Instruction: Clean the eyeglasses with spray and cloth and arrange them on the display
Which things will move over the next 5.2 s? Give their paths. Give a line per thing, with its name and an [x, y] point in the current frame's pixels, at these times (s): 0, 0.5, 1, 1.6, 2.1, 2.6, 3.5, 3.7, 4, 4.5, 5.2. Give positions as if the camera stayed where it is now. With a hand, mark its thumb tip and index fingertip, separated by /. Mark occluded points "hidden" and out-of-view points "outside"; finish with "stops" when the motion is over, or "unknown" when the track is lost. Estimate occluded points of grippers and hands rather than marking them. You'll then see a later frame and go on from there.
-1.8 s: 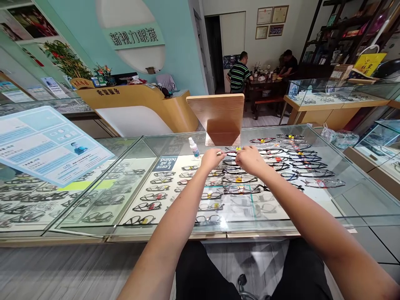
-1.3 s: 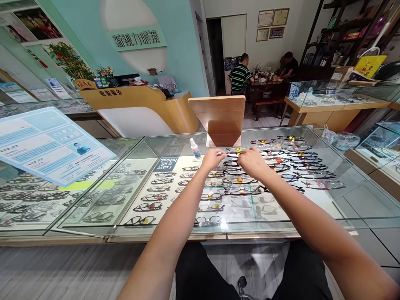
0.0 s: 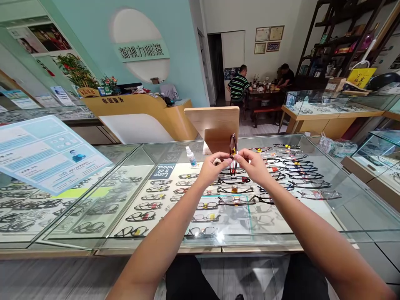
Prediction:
dark red eyeglasses with yellow tag: [233, 154] [233, 153] [234, 153] [233, 150] [223, 144] [236, 151] [235, 158] [236, 157] [236, 156] [237, 156] [239, 154]
small white spray bottle: [191, 157] [191, 157] [191, 157] [191, 157] [191, 157] [191, 157] [191, 157] [191, 157] [191, 157] [188, 154] [213, 153]
beige cleaning cloth: [217, 162] [217, 162] [219, 163] [218, 162] [211, 158] [218, 163] [208, 165] [206, 171] stops
left hand: [233, 160]/[230, 158] [234, 162]/[232, 157] [235, 163]/[233, 159] [234, 161]/[231, 158] [226, 154]/[225, 151] [236, 165]/[225, 158] [213, 158]/[211, 158] [201, 151]/[204, 152] [181, 148]/[186, 147] [196, 154]/[193, 150] [217, 151]/[219, 151]
right hand: [234, 155]/[238, 163] [234, 156]/[236, 161] [242, 150]/[253, 138] [246, 155]/[248, 138] [247, 162]/[242, 146] [230, 158]/[227, 161] [228, 160]/[231, 169] [230, 159]/[232, 166] stops

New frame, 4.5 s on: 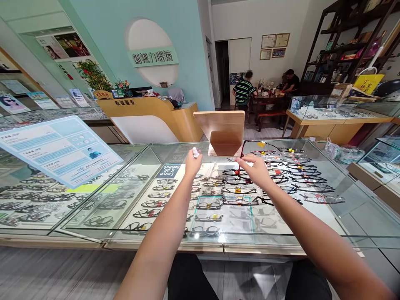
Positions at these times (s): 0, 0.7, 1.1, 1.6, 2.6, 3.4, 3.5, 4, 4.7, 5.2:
small white spray bottle: [196, 154] [222, 152] [222, 155] [216, 157] [223, 163] [204, 151] [205, 151] [206, 153] [200, 156] [200, 154]
left hand: [202, 155]/[199, 151] [222, 152]/[225, 152] [219, 148]/[226, 157] [213, 146]/[219, 166] [226, 156]/[224, 169] [209, 154]/[204, 150] [210, 153]/[205, 150] [210, 155]/[210, 150] [199, 150]/[191, 145] [214, 154]/[219, 158]
right hand: [236, 159]/[237, 166] [236, 158]/[239, 167] [239, 156]/[237, 165] [236, 159]/[230, 168] [243, 152]/[235, 159] stops

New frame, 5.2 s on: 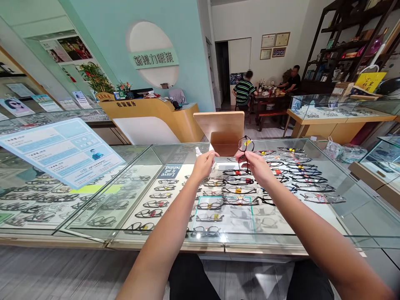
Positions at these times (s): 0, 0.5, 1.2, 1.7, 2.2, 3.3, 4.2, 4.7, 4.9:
dark red eyeglasses with yellow tag: [244, 152] [245, 152] [246, 151] [245, 151] [244, 152] [241, 152] [242, 153] [234, 156] [233, 156]
beige cleaning cloth: [212, 172] [212, 171] [215, 162] [234, 170] [236, 173] [236, 173] [233, 170] [224, 164] [222, 162]
left hand: [214, 154]/[219, 159] [215, 162]/[215, 163] [216, 153]/[215, 157] [237, 159]/[242, 153] [242, 167]/[239, 160] [243, 163]/[241, 167] [237, 157]/[239, 165] [220, 147]/[229, 155] [228, 151]/[231, 158]
right hand: [244, 151]/[237, 157] [244, 151]/[237, 157] [245, 151]/[238, 156] [244, 151]/[237, 156] [243, 152]/[235, 156] [242, 153]/[233, 157] [238, 156]/[230, 157] [234, 162]/[228, 170] [233, 163]/[229, 173]

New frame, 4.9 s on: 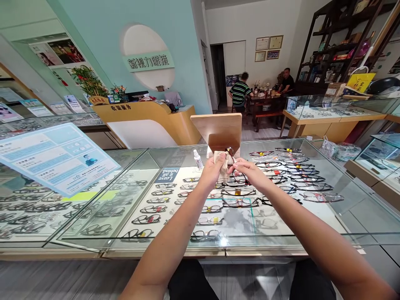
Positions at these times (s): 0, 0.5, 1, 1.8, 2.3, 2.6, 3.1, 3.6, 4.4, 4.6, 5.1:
dark red eyeglasses with yellow tag: [231, 158] [231, 158] [230, 160] [229, 160] [231, 158] [229, 161] [236, 155] [230, 165] [246, 142] [249, 119] [251, 126]
beige cleaning cloth: [221, 164] [225, 165] [222, 167] [221, 166] [225, 165] [222, 165] [222, 163] [224, 161] [210, 155] [194, 123] [210, 128]
left hand: [226, 153]/[229, 160] [236, 163]/[231, 163] [225, 152]/[228, 162] [225, 153]/[226, 162] [236, 162]/[232, 158] [226, 153]/[227, 161] [216, 147]/[221, 149] [214, 148]/[226, 144] [228, 148]/[227, 150] [220, 115]/[218, 118] [246, 137]/[232, 95]
right hand: [231, 165]/[228, 175] [234, 163]/[232, 176] [233, 165]/[231, 178] [231, 167]/[230, 180] [234, 164]/[232, 177] [231, 167]/[229, 180] [239, 156]/[235, 167] [228, 174]/[231, 176] [249, 141]/[244, 156] [253, 119]/[247, 141] [251, 125]/[250, 148]

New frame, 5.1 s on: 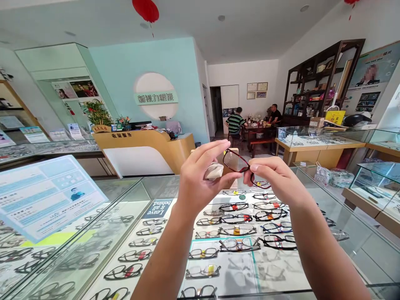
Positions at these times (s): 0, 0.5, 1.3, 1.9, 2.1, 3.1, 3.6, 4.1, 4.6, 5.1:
dark red eyeglasses with yellow tag: [249, 168] [252, 171] [244, 154] [233, 148] [233, 148] [233, 147] [234, 147] [230, 145] stops
beige cleaning cloth: [214, 172] [217, 173] [205, 167] [197, 167] [198, 166] [202, 160] [207, 160] [203, 164] stops
left hand: [245, 179]/[232, 145] [249, 183]/[234, 151] [238, 167]/[215, 143] [226, 157]/[202, 142] [226, 156]/[206, 143] [226, 153]/[208, 137] [229, 153]/[213, 138] [228, 153]/[201, 141] [229, 157]/[197, 142] [226, 153]/[197, 137]
right hand: [249, 167]/[249, 188] [255, 167]/[256, 186] [257, 158]/[255, 147] [253, 158]/[257, 139] [251, 158]/[257, 141] [249, 156]/[255, 141] [251, 158]/[252, 139] [254, 156]/[255, 136] [254, 156]/[253, 135] [260, 149]/[253, 135]

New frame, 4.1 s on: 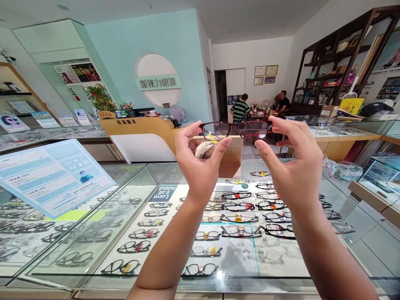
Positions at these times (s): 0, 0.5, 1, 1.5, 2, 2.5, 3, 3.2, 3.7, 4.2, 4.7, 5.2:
dark red eyeglasses with yellow tag: [235, 130] [233, 131] [232, 130] [235, 134] [240, 134] [239, 135] [238, 134] [235, 134] [230, 159] [231, 183] stops
beige cleaning cloth: [204, 150] [203, 153] [202, 150] [204, 153] [210, 150] [208, 152] [228, 168] [228, 171] [168, 143] [156, 141] [159, 146] [148, 149]
left hand: [232, 139]/[202, 124] [233, 143]/[198, 125] [230, 139]/[197, 120] [232, 143]/[196, 120] [236, 148]/[207, 120] [233, 141]/[206, 122] [235, 138]/[239, 148] [239, 139]/[242, 153] [184, 129]/[174, 133] [169, 133]/[154, 133] [167, 140]/[157, 144] [169, 149]/[148, 151]
right hand: [263, 142]/[266, 119] [262, 144]/[263, 118] [271, 135]/[264, 118] [277, 130]/[265, 123] [283, 129]/[269, 124] [280, 128]/[266, 126] [243, 151]/[240, 147] [244, 151]/[241, 151] [233, 164]/[235, 166] [240, 182]/[239, 186] [244, 183]/[241, 186] [241, 185]/[237, 184]

